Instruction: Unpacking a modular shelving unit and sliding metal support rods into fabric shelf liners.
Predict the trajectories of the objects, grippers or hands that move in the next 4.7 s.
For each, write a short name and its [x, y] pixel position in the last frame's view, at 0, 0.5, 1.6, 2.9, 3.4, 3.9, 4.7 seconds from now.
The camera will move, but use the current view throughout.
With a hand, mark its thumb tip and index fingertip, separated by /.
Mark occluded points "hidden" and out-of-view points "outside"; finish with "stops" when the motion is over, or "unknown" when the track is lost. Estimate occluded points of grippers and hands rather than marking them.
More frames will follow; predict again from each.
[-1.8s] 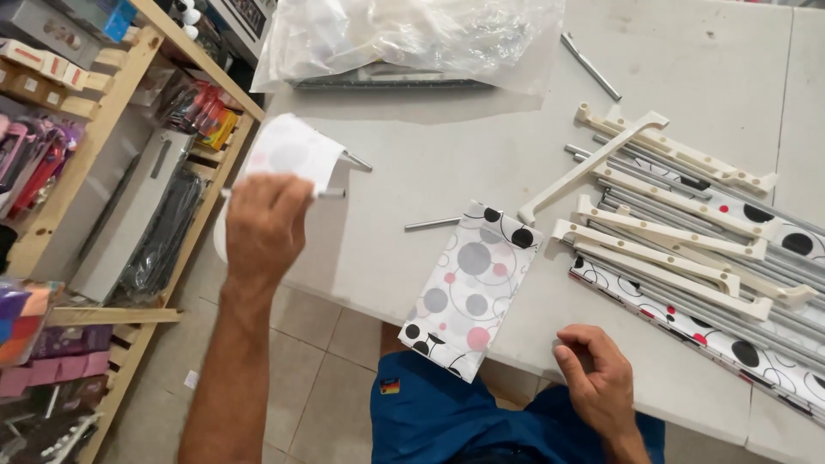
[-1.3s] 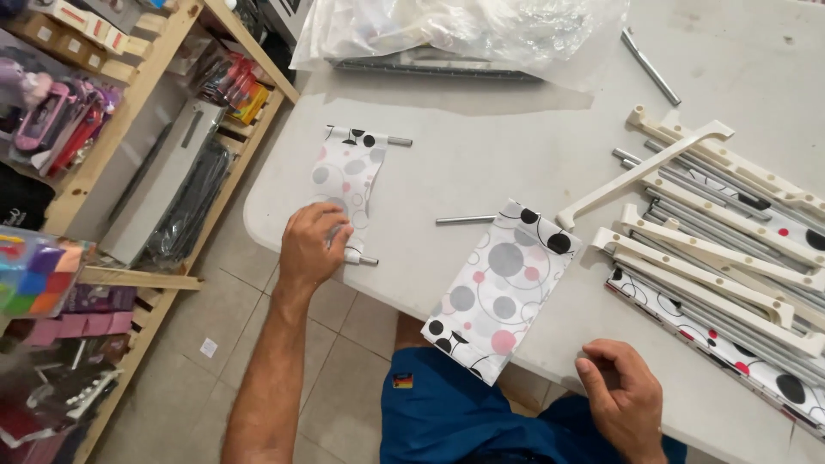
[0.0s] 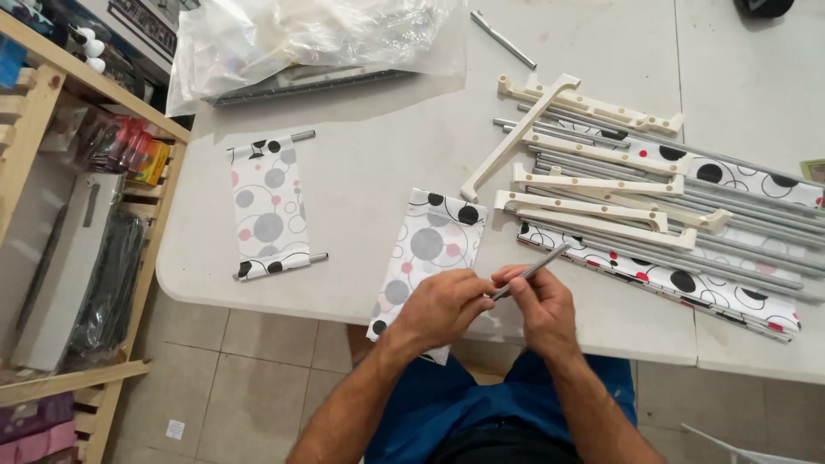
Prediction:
dotted fabric liner: [429, 258] [445, 284] [440, 281] [436, 318] [440, 321] [453, 320] [484, 312]
left hand: [493, 297]/[492, 290] [459, 214]/[467, 203] [463, 214]/[467, 217] [479, 280]/[468, 247] [479, 279]/[471, 247] [491, 270]/[478, 252] [516, 265]/[512, 255]
right hand: [517, 276]/[507, 275] [531, 281]/[524, 276] [528, 282]/[515, 264] [527, 267]/[510, 256] [531, 268]/[514, 257] [544, 264]/[531, 257] [562, 266]/[553, 269]

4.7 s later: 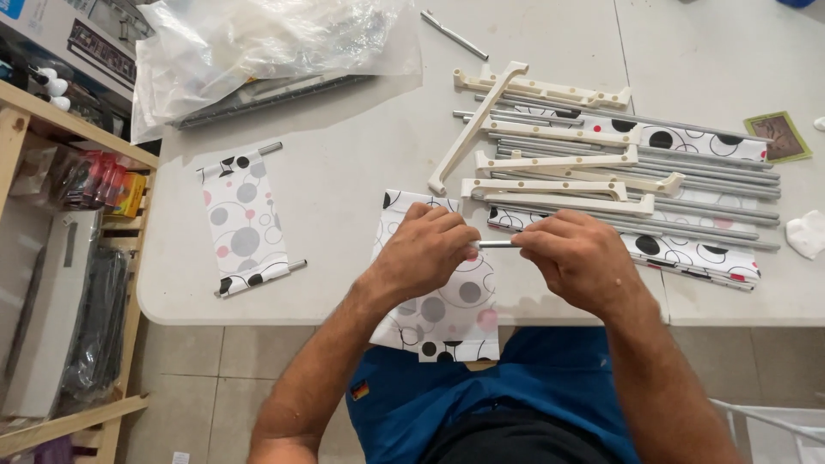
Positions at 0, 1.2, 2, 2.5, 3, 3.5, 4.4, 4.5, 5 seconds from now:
dotted fabric liner: [454, 299] [409, 270] [417, 253] [420, 244] stops
short metal rod: [498, 244] [416, 192] [400, 192] stops
bunch of cream plastic brackets: [565, 183] [565, 183] [565, 183] [556, 173] [569, 158] [572, 171] [577, 171] [572, 196] [509, 133]
cream plastic bracket: [476, 125] [476, 125] [476, 125] [476, 125] [476, 125] [476, 125] [476, 125] [476, 125] [491, 101]
left hand: [479, 250]/[475, 241] [406, 199]/[421, 179] [474, 321]/[473, 301] stops
right hand: [522, 245]/[514, 249] [469, 261]/[466, 247] [556, 213]/[567, 184] [558, 210]/[549, 157] [597, 180]/[599, 170] [590, 186]/[589, 183] [605, 192]/[598, 184] [586, 211]/[589, 205] [530, 141]/[521, 135]

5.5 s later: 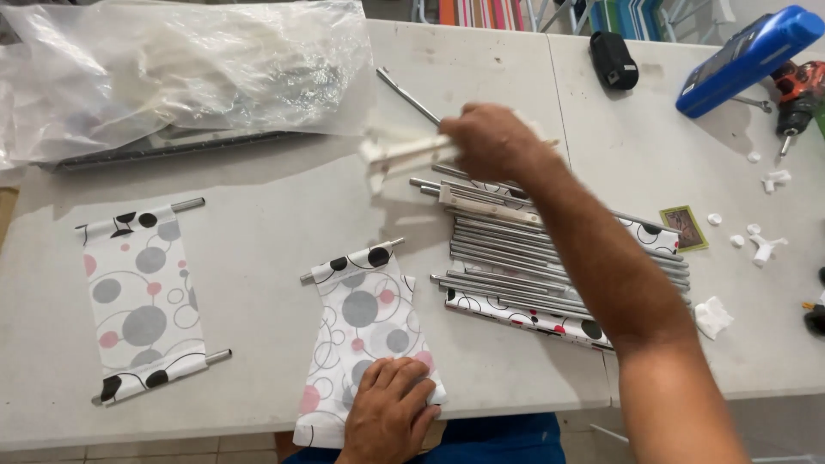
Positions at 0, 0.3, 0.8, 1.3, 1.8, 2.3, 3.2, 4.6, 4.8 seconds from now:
short metal rod: hidden hidden [481, 191] [481, 191] [481, 191] [471, 193] [448, 179] [468, 392] [467, 392]
short metal rod: hidden hidden hidden hidden hidden hidden [467, 187] [506, 400] [503, 395]
bunch of cream plastic brackets: [432, 151] [564, 106] [617, 126] stops
cream plastic bracket with holes: [492, 163] [492, 163] [479, 155] [563, 126] [575, 136] stops
cream plastic bracket with holes: [496, 209] [496, 209] [496, 209] [496, 209] [547, 165] [587, 164] stops
left hand: [437, 406]/[430, 390] [439, 399]/[431, 384] [439, 397]/[431, 381] [439, 400]/[431, 383] [438, 400]/[430, 385] [438, 403]/[430, 387] [433, 412]/[425, 391] [431, 402]/[418, 401] [425, 407]/[415, 404]
right hand: [459, 151]/[454, 149] [572, 132]/[573, 116] [520, 164]/[518, 147] [570, 163]/[566, 153] [561, 184]/[568, 164] [472, 199]/[475, 192] [475, 209]/[478, 208] [507, 415]/[495, 408] [505, 411]/[503, 418]

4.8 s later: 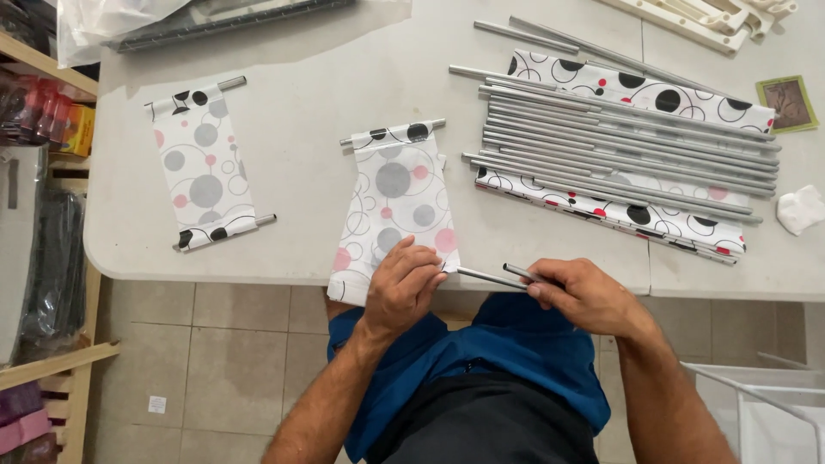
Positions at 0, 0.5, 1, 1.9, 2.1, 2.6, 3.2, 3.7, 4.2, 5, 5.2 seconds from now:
dotted fabric liner: [405, 196] [422, 192] [424, 192] [179, 12] [165, 111] [187, 160] stops
dotted fabric liner: hidden [358, 233] [358, 233] [358, 233] [358, 233] [394, 219] [410, 218] [417, 229] [411, 228] [394, 226] [394, 225]
short metal rod: [496, 278] [487, 267] [469, 258] hidden hidden hidden hidden hidden hidden hidden hidden
short metal rod: [528, 275] [534, 252] [489, 228] [504, 232] [502, 233] [494, 245] [583, 195] [573, 187] [513, 161] [496, 147] [497, 146]
short metal rod: hidden hidden hidden hidden hidden hidden [564, 197] [561, 185] [498, 167] [473, 158] [474, 157]
left hand: [448, 274]/[439, 273] [454, 265]/[443, 263] [462, 262]/[457, 255] outside [176, 134]/[171, 133] [395, 298]/[399, 269] [436, 210]/[428, 191] [437, 146]/[437, 141] [433, 145]/[440, 155] [429, 152]/[436, 163] [430, 154]/[435, 163]
right hand: [529, 289]/[527, 296] [517, 261]/[513, 263] [473, 231]/[469, 232] [490, 222]/[490, 236] [489, 222]/[486, 240] [489, 244]/[479, 241] [590, 211]/[595, 201] [578, 206]/[582, 196] [531, 169]/[522, 166] [511, 139]/[496, 137] [510, 138]/[497, 136]

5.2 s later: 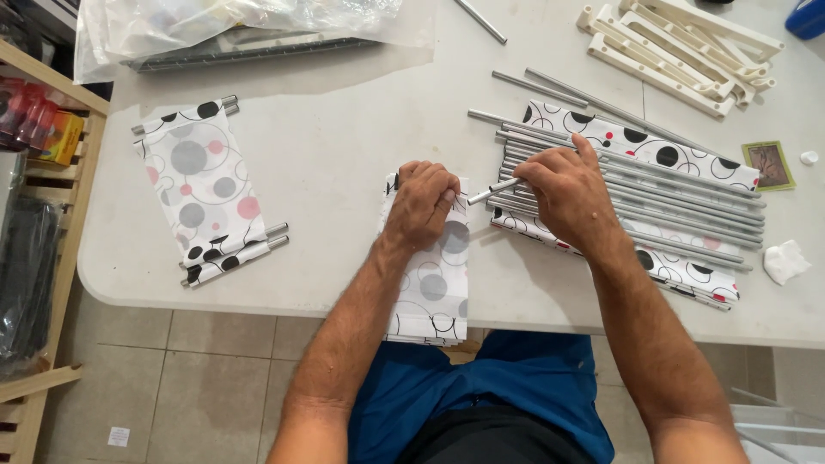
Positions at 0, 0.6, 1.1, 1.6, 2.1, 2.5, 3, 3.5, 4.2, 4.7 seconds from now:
dotted fabric liner: [432, 262] [431, 262] [431, 263] [431, 262] [431, 262] [432, 263] [441, 260] [448, 264] [440, 257] [424, 235]
short metal rod: [513, 184] [510, 183] [510, 181] [509, 180] [506, 178] [507, 182] [515, 198] [520, 193] [517, 186] [558, 272]
short metal rod: [490, 193] [487, 195] [488, 194] [487, 194] [486, 193] [481, 189] [492, 191] [503, 205] [434, 186] [421, 163]
left hand: [453, 189]/[456, 198] [452, 188]/[455, 199] [452, 189]/[456, 199] [449, 189]/[456, 199] [451, 190]/[454, 199] [450, 187]/[454, 194] [476, 192]/[471, 183] [502, 207]/[497, 201] [476, 178]/[492, 183] [440, 285]/[443, 271]
right hand: [526, 178]/[513, 175] [522, 177]/[508, 174] [524, 174]/[507, 170] [522, 173]/[505, 169] [521, 173]/[505, 168] [522, 178]/[507, 175] [531, 198]/[522, 202] [516, 208]/[520, 197] [498, 203]/[514, 192] [556, 281]/[542, 269]

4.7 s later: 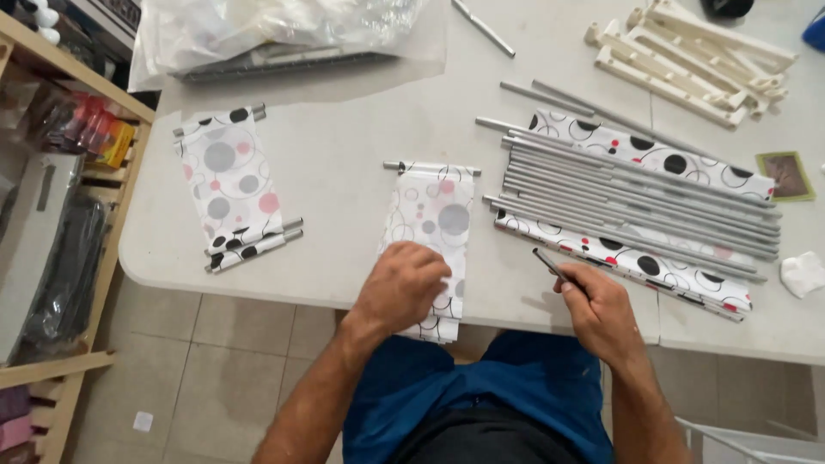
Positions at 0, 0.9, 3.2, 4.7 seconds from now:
dotted fabric liner: [432, 235] [428, 234] hidden [244, 179]
short metal rod: [562, 275] [491, 325] hidden hidden
left hand: [445, 282]/[449, 269] [446, 308]/[441, 296] unknown
right hand: [560, 283]/[546, 271] [500, 339]/[488, 323] [486, 263]/[491, 252] [579, 226]/[579, 213]

